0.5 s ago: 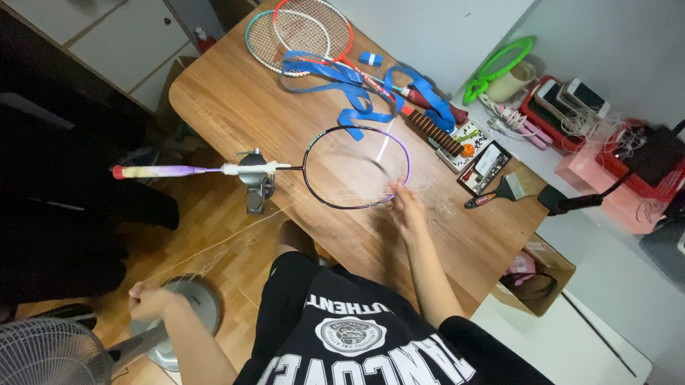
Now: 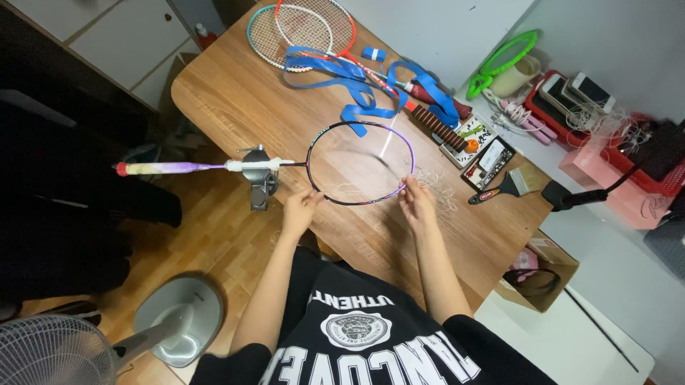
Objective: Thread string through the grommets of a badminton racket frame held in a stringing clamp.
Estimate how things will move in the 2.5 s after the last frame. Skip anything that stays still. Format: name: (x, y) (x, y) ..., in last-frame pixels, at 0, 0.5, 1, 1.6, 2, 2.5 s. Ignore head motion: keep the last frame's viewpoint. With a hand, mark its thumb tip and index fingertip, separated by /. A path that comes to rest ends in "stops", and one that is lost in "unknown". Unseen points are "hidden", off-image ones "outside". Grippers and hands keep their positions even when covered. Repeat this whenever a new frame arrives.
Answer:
thin white racket string: (359, 198) (338, 198) (359, 205) (278, 208) (283, 233) (269, 206)
left hand: (321, 194)/(320, 193) (183, 262)/(186, 258) (288, 195)/(286, 185) (211, 256)/(215, 244) (230, 237)/(238, 252) (185, 251)/(189, 247)
right hand: (411, 177)/(409, 181) (475, 185)/(477, 185) (431, 200)/(436, 199) (320, 225)/(315, 217) (280, 265)/(273, 268) (300, 204)/(293, 193)

